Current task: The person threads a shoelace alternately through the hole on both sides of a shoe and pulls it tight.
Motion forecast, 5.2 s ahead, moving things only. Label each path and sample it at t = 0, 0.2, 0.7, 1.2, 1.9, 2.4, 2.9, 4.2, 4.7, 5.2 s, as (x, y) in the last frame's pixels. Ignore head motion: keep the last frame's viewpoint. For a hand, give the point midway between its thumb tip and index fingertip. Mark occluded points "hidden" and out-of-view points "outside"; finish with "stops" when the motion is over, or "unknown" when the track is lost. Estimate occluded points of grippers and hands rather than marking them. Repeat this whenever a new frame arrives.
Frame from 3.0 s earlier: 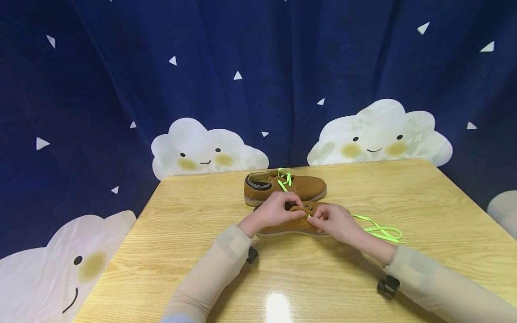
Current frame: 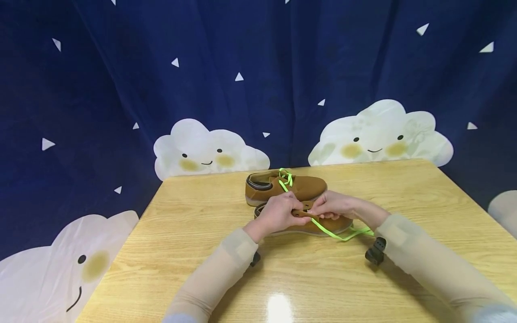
neon green shoelace: (347, 238) (346, 237) (349, 232) (325, 238) (322, 207) (328, 202) (326, 203) (320, 223) (319, 224) (318, 228)
left hand: (307, 219) (308, 218) (307, 219) (304, 219) (305, 218) (303, 219) (308, 201) (303, 194) stops
right hand: (316, 216) (314, 215) (326, 189) (351, 164) (402, 137) (418, 132) (392, 145) (317, 205) (313, 205) (311, 202)

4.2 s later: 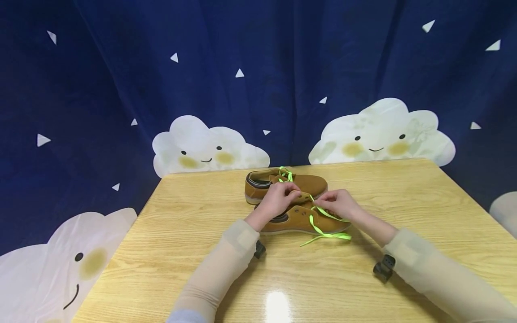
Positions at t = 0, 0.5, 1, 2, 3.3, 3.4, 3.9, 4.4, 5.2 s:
neon green shoelace: (321, 223) (319, 224) (318, 227) (318, 227) (316, 220) (316, 220) (316, 220) (317, 206) (313, 204)
right hand: (318, 204) (313, 204) (311, 201) (313, 198) (310, 199) (310, 200) (309, 198) (326, 174) (372, 148)

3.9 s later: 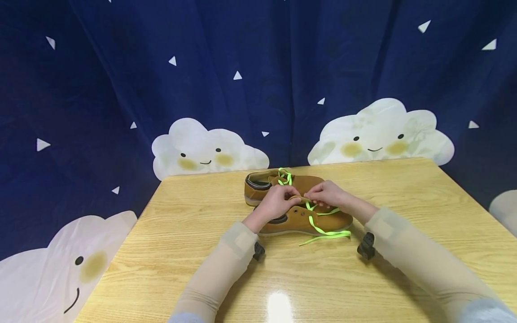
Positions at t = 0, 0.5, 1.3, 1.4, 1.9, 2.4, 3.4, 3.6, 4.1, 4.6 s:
neon green shoelace: (315, 221) (316, 207) (312, 204) (312, 198) (315, 195) stops
right hand: (308, 198) (325, 174) (371, 148) (375, 147) (389, 145) (396, 144) (407, 142) (408, 139) (397, 142) (382, 152)

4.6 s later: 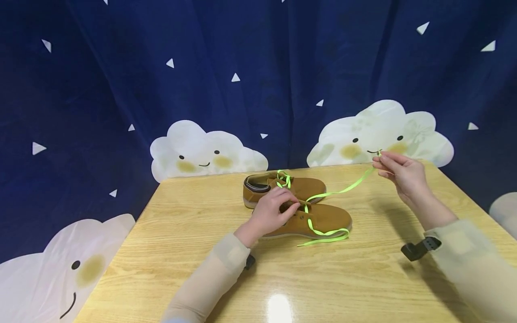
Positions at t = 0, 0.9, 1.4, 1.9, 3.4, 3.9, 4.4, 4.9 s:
neon green shoelace: (315, 197) (319, 203) (322, 207) (317, 220) (316, 233) (316, 234) (318, 234) (314, 228)
left hand: (301, 205) (303, 217) (298, 217) (297, 217) (296, 218) (297, 213) (299, 214) (295, 210)
right hand: (381, 154) (355, 173) (335, 201) (315, 223) (305, 217) stops

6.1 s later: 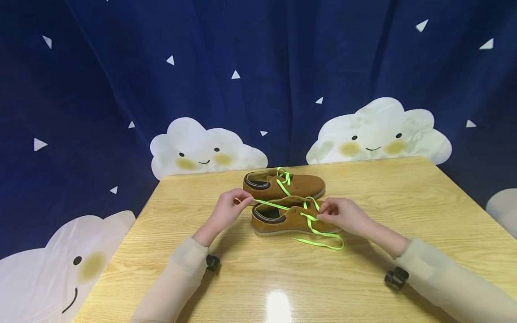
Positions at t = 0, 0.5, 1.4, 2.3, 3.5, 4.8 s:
left hand: (255, 199) (244, 198) (226, 200) (211, 209) (238, 199) (295, 198)

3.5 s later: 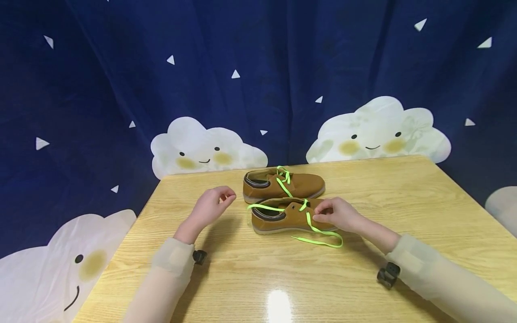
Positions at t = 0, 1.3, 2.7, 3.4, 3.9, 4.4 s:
neon green shoelace: (305, 213) (305, 213) (319, 210) (325, 203) (329, 200) (328, 198)
left hand: (238, 197) (295, 196) (295, 198) unknown
right hand: (316, 217) (316, 217) (328, 210) (359, 187) (381, 169) (383, 153)

